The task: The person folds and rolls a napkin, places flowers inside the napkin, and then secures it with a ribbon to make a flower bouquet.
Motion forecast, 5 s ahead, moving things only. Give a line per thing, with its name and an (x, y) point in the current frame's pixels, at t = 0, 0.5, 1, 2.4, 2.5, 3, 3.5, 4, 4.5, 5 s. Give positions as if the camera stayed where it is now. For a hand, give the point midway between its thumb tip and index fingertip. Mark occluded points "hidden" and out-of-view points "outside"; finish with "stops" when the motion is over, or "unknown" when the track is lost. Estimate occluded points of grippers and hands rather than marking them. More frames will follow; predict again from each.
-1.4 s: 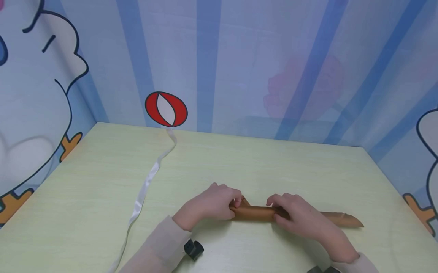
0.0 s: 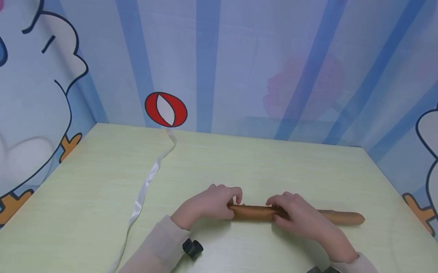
brown cloth napkin: (271, 214) (270, 213) (270, 211) (271, 210) (271, 209) (268, 212) (247, 214) (239, 214) stops
left hand: (232, 204) (232, 204) (232, 206) (231, 204) (231, 205) (228, 215) (220, 231) (222, 246) (230, 251) (232, 256)
right hand: (266, 205) (266, 205) (266, 203) (265, 204) (265, 204) (262, 205) (245, 205) (235, 206) (234, 206) (232, 221)

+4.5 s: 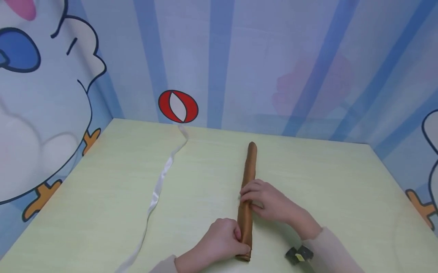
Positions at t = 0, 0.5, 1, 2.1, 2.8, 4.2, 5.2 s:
white satin ribbon: (157, 192) (157, 192) (157, 192) (158, 193) (190, 196) (230, 218) (244, 155)
left hand: (240, 239) (242, 243) (231, 246) (162, 191) (194, 193) (218, 211) (216, 153)
right hand: (243, 199) (242, 212) (240, 223) (241, 233) (240, 222) (243, 215) (270, 157)

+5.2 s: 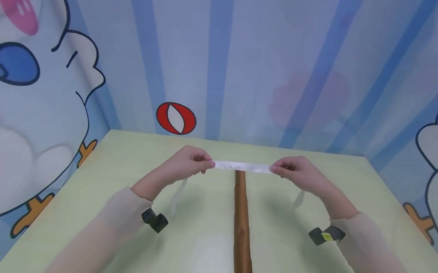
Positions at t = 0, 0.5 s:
right hand: (268, 169) (260, 159)

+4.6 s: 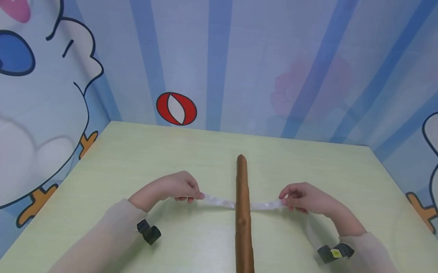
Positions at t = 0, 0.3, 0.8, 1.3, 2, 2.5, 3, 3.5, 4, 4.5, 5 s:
white satin ribbon: (235, 206) (236, 204) (236, 205) (235, 205) (244, 198) (250, 194) (249, 193) (250, 191) (250, 188) stops
left hand: (200, 195) (201, 187) (200, 179) (224, 177) (256, 181) (244, 182) (249, 186) (244, 187) (244, 183) (243, 179) (240, 178)
right hand: (276, 196) (277, 190) (275, 184) (260, 179) (251, 182) (255, 183) (252, 182) (253, 181) (254, 177) (251, 179) (247, 181)

